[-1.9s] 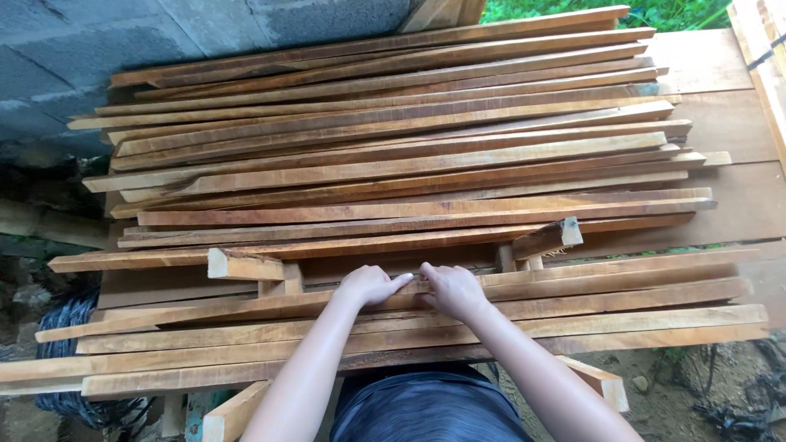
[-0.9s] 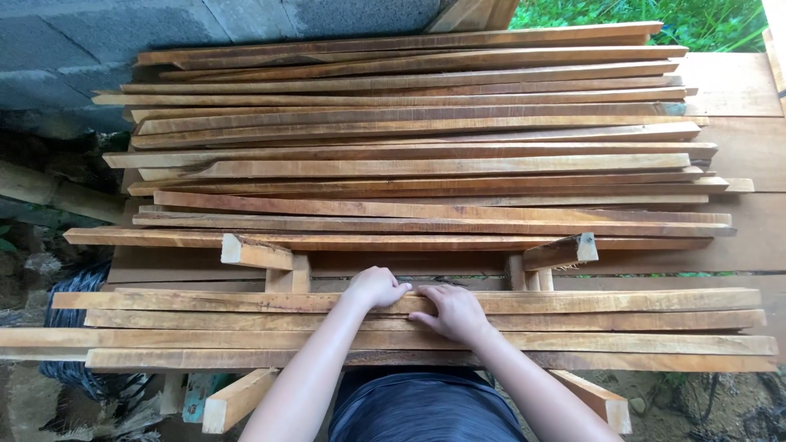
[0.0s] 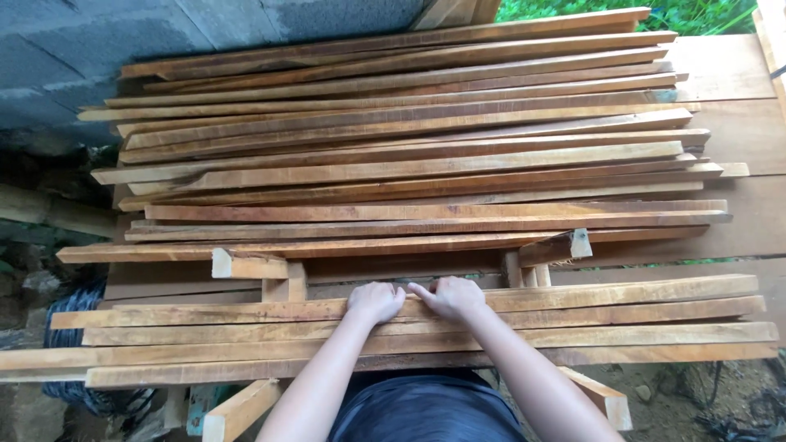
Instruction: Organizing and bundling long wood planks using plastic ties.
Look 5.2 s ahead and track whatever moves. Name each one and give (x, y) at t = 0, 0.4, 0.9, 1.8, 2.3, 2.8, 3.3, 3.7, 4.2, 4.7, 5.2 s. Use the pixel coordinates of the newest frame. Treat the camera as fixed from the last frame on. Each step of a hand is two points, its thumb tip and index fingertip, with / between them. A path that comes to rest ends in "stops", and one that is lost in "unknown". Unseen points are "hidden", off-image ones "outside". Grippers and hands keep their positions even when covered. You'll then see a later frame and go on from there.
bundle of long wood planks: (411, 336) (411, 336) (411, 336) (418, 335) (411, 323) (408, 299) (411, 309) (408, 309) (389, 332) (345, 341) (358, 313)
long wood plank: (408, 307) (406, 307) (404, 306) (409, 303) (404, 295) (401, 272) (404, 280) (400, 280) hidden hidden hidden
left hand: (400, 289)/(390, 301) (383, 285)/(364, 313) (377, 289)/(374, 294) (330, 373)/(340, 381) (316, 333)/(325, 343) (354, 330)/(352, 339) (390, 346)/(369, 281) (389, 349)/(375, 283) (392, 345)/(350, 296) (213, 344)/(204, 364) (212, 339)/(243, 348)
right hand: (408, 287)/(432, 300) (422, 283)/(460, 304) (437, 287)/(445, 284) (515, 347)/(497, 347) (512, 321)/(500, 321) (507, 307)/(492, 309) (427, 288)/(444, 264) (420, 290)/(445, 266) (374, 305)/(374, 291) (200, 313)/(222, 273) (174, 296)/(233, 281)

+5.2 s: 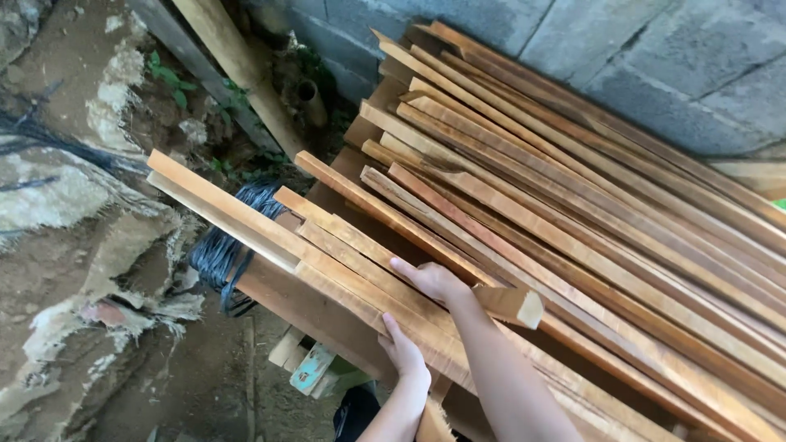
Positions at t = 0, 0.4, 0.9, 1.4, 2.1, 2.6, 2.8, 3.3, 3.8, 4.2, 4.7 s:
bundle of long wood planks: (540, 393) (547, 386) (526, 383) stops
black plastic tie: hidden hidden hidden hidden (239, 263) (269, 272) (268, 289) (410, 242) (404, 243) (346, 217) (337, 313)
left hand: (385, 315)/(381, 329) (382, 315)/(378, 325) (380, 310)/(377, 317) (262, 288)/(260, 284) (227, 264)/(227, 266) (230, 268)/(227, 267) (231, 269)/(230, 266) (237, 269)/(213, 257) (339, 301)/(363, 291) (342, 302)/(374, 291) (356, 312)/(372, 298)
right hand: (392, 262)/(418, 270) (384, 260)/(412, 272) (385, 263)/(406, 256) (246, 304)/(254, 294) (239, 257)/(250, 261) (262, 277)/(275, 265) (273, 299)/(277, 298) (409, 242)/(412, 241) (410, 249)/(403, 243) (393, 237)/(408, 248) (392, 251)/(398, 261)

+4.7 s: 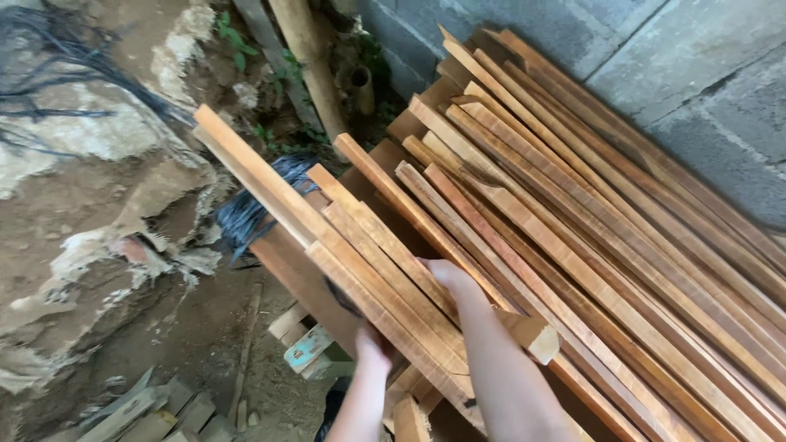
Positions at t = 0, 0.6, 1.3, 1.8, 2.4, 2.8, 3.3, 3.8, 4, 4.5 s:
black plastic tie: (346, 303) (375, 351) (386, 347) (456, 268) (440, 246) (438, 262) (435, 269) (425, 300) (426, 300) (430, 294)
left hand: (365, 306)/(383, 297) (388, 339)/(388, 347) (348, 365)/(356, 354) (429, 342)/(432, 338) (442, 282)/(445, 276) (448, 290)/(452, 282) (456, 307)/(453, 312) (449, 277)/(448, 278) (448, 272)/(444, 274) (415, 292)/(404, 289)
right hand: (413, 254)/(417, 266) (470, 279)/(471, 278) (445, 283)/(441, 274) (449, 263)/(441, 270) (442, 253)/(429, 251) (440, 280)/(433, 271) (440, 279)/(435, 267) (437, 295)/(431, 286) (435, 290)/(431, 283) (443, 277)/(441, 277)

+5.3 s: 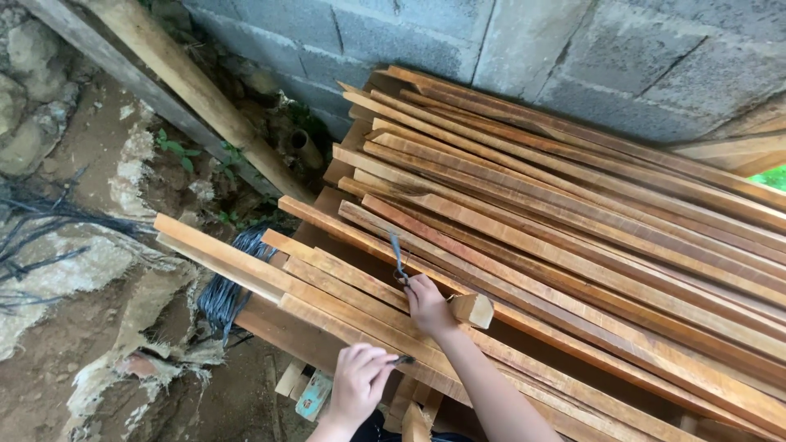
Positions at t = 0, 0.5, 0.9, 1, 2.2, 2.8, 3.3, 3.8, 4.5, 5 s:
black plastic tie: (402, 277) (416, 294) (399, 308) (399, 308) (406, 304) (404, 305) (410, 294) (406, 305) (403, 315) (405, 315)
left hand: (393, 364)/(391, 358) (423, 298)/(426, 292) (409, 281)/(403, 287) (410, 281)/(401, 288) (401, 301)/(396, 301) (396, 306)/(394, 307) (410, 303)/(403, 303) (403, 303)/(399, 310) (400, 305)/(400, 312) (418, 329)/(404, 314)
right hand: (406, 289)/(402, 282) (412, 297)/(409, 305) (401, 299)/(401, 292) (402, 298)/(401, 294) (413, 284)/(412, 288) (413, 282)/(414, 288) (415, 282)/(416, 286) (409, 291)/(417, 288) (411, 318)/(406, 312) (414, 320)/(410, 309)

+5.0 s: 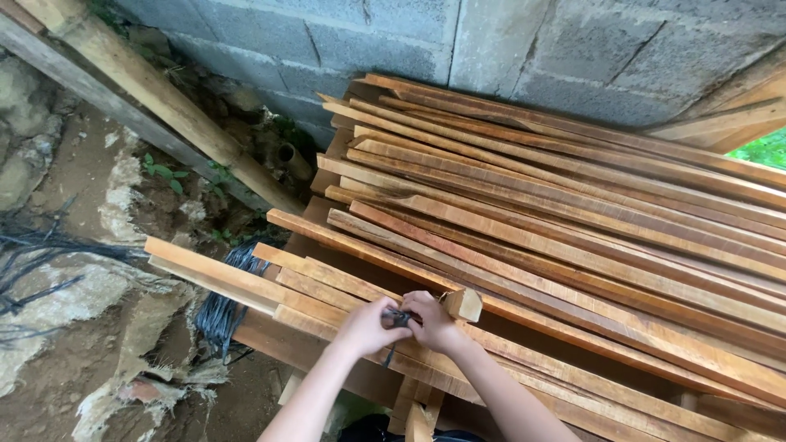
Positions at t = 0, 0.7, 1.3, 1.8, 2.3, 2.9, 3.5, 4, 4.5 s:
black plastic tie: (398, 318) (400, 315) (406, 301) (399, 310) stops
left hand: (410, 330)/(396, 317) (395, 314)/(396, 314) (401, 306)/(393, 313) (391, 332)/(385, 343) (399, 314)/(394, 316) (395, 313)/(389, 326) (392, 315)/(383, 332) (390, 320)/(383, 339) (392, 319)/(389, 341)
right hand: (408, 322)/(402, 311) (405, 321)/(399, 311) (416, 273)/(413, 281) (406, 277)/(410, 289) (408, 274)/(407, 288) (405, 283)/(414, 289) (405, 288)/(412, 292) (402, 276)/(405, 285) (401, 287)/(400, 293)

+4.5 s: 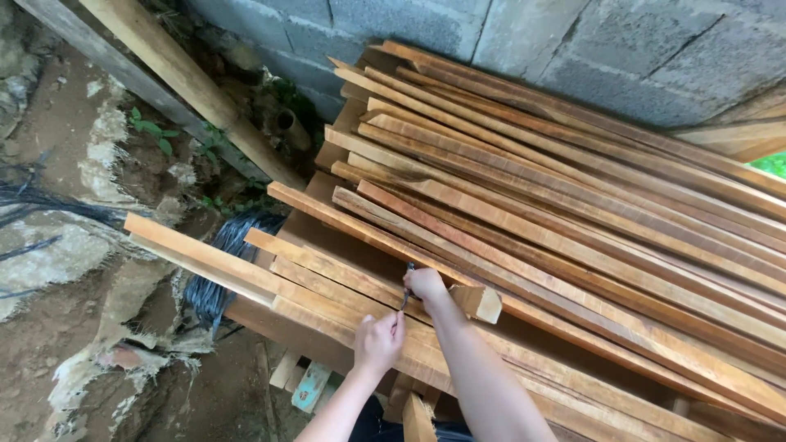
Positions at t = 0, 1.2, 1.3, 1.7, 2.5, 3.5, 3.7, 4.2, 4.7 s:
black plastic tie: (404, 302) (400, 318) (397, 317) (401, 301) (402, 300) (406, 297) (403, 305) stops
left hand: (402, 313)/(397, 336) (403, 307)/(391, 331) (402, 310)/(387, 329) (409, 308)/(398, 315) (397, 299)/(396, 297) (401, 309)/(396, 327) (404, 315)/(397, 332) stops

